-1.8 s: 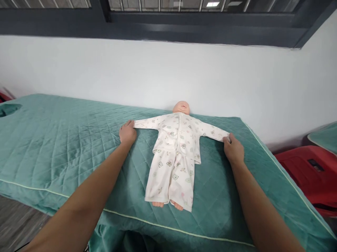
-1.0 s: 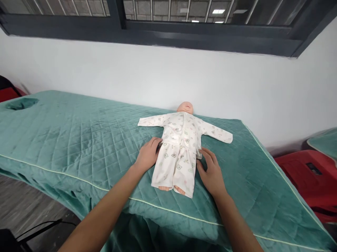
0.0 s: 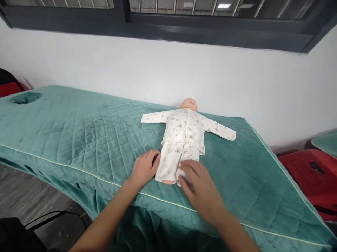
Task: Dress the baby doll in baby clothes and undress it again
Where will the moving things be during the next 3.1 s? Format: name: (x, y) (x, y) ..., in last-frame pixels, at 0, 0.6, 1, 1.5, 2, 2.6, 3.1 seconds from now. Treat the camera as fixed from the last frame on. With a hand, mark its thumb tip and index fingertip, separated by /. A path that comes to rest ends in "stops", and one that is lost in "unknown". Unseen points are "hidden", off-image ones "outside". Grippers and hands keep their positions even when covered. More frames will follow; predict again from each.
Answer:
white printed baby pants: (176, 162) (178, 160) (178, 162) (179, 166) (183, 160) (180, 161) (182, 164)
left hand: (158, 156)/(159, 156) (158, 177)/(160, 176) (158, 186)/(158, 188) (169, 127)/(170, 131) (178, 120)/(179, 122) (174, 121)/(174, 123) (165, 116)/(166, 119)
right hand: (183, 176)/(178, 170) (192, 187)/(186, 184) (196, 197)/(190, 191) (203, 130)/(200, 133) (200, 123)/(198, 124) (201, 129)/(201, 126) (208, 124)/(205, 124)

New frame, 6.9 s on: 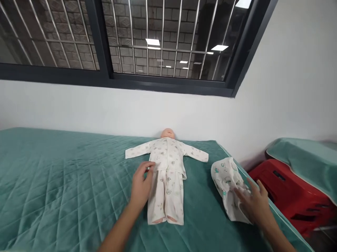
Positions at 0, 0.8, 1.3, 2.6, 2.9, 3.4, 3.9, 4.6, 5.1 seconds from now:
left hand: (152, 166)/(156, 164) (165, 140)/(168, 138) (165, 140)/(169, 138) (166, 144)/(169, 144) (166, 144)/(169, 144) (167, 145)/(169, 144) (167, 146)/(170, 145) stops
right hand: (235, 188)/(236, 182) (168, 144)/(168, 140) (167, 144)/(167, 140) (169, 152)/(168, 145) (170, 151)/(168, 145) (169, 152)/(167, 145) (170, 152)/(169, 146) stops

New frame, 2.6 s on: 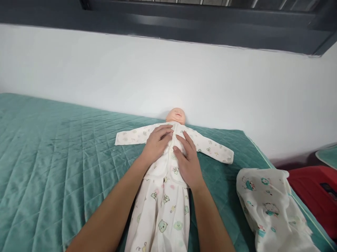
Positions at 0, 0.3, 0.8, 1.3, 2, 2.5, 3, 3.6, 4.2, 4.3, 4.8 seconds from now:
left hand: (172, 133)/(176, 134) (172, 134)/(176, 134) (173, 136)/(176, 135) (173, 137)/(178, 136) (173, 134)/(175, 139) (174, 134)/(176, 139) (171, 144)/(173, 152) (170, 152)/(169, 155) (168, 152)/(169, 155) (168, 151)/(169, 155) (172, 152)/(173, 149)
right hand: (175, 147)/(175, 135) (176, 147)/(175, 136) (175, 147)/(173, 135) (177, 147)/(175, 137) (176, 148)/(177, 138) (176, 148)/(177, 138) (178, 148)/(179, 146) (175, 149)/(174, 152) (174, 150)/(173, 154) (174, 150)/(172, 154) (170, 151)/(175, 152)

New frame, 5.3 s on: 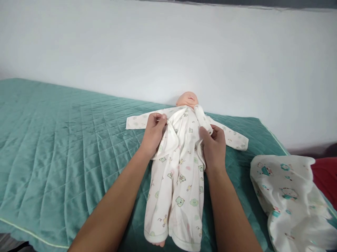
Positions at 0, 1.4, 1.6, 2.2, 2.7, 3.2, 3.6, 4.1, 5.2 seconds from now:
baby doll: (181, 148) (181, 148) (181, 148) (181, 148) (181, 148) (183, 142) (186, 143) (188, 144) (184, 143)
white printed baby shirt: (180, 130) (182, 131) (182, 130) (182, 130) (182, 131) (153, 138) (156, 136) (158, 138) (208, 142)
left hand: (165, 115)/(163, 118) (158, 113)/(162, 107) (152, 112)/(155, 107) (161, 119)/(171, 110) (156, 121)/(161, 110) (154, 113)/(155, 112) (147, 112)/(154, 109) (146, 116)/(149, 111) (167, 116)/(177, 112)
right hand: (204, 127)/(208, 126) (208, 122)/(202, 115) (215, 121)/(209, 117) (205, 126)/(198, 113) (210, 124)/(204, 113) (159, 119)/(159, 116) (165, 115)/(162, 111) (168, 114)/(166, 109) (217, 127)/(214, 121)

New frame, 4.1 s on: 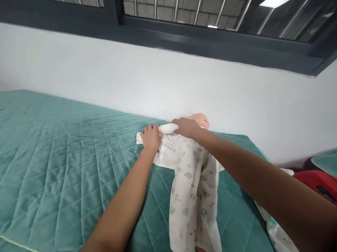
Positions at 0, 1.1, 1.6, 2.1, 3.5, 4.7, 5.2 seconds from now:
baby doll: (193, 157) (191, 157) (187, 160) (184, 160) (180, 156) (187, 153) (187, 153)
white printed baby shirt: (166, 152) (215, 156) (218, 159) (217, 157) (218, 157) (222, 166) (222, 166)
white printed baby pants: (194, 193) (194, 193) (194, 193) (194, 193) (194, 193) (185, 199) (184, 201)
left hand: (155, 132)/(157, 127) (176, 133)/(183, 129) (208, 145)/(208, 144) (204, 142)/(206, 140) (208, 139)/(206, 139) (177, 150)/(168, 157) (170, 158)/(167, 154)
right hand: (175, 130)/(173, 126) (216, 143)/(213, 137) (215, 142)/(213, 139) (222, 144)/(219, 142) (218, 138)/(220, 130) (192, 150)/(201, 153) (202, 171)/(206, 178)

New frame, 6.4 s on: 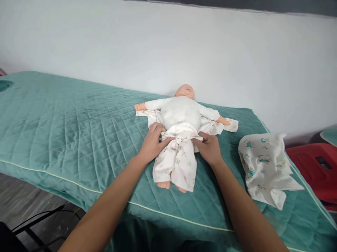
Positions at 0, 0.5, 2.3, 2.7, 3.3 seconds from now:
baby doll: (181, 118) (181, 118) (137, 93) (110, 99) (58, 89)
white printed baby shirt: (208, 126) (208, 126) (208, 126) (208, 126) (187, 124)
white printed baby pants: (176, 159) (174, 163) (144, 166) (144, 166) (144, 128)
left hand: (171, 137)/(166, 136) (168, 180)/(165, 151) (126, 84)/(136, 96) (100, 93)/(101, 94) (142, 91)/(144, 82)
right hand: (191, 139)/(201, 147) (183, 167)/(186, 154) (148, 73)/(154, 80) (139, 84)/(145, 92) (147, 63)/(157, 81)

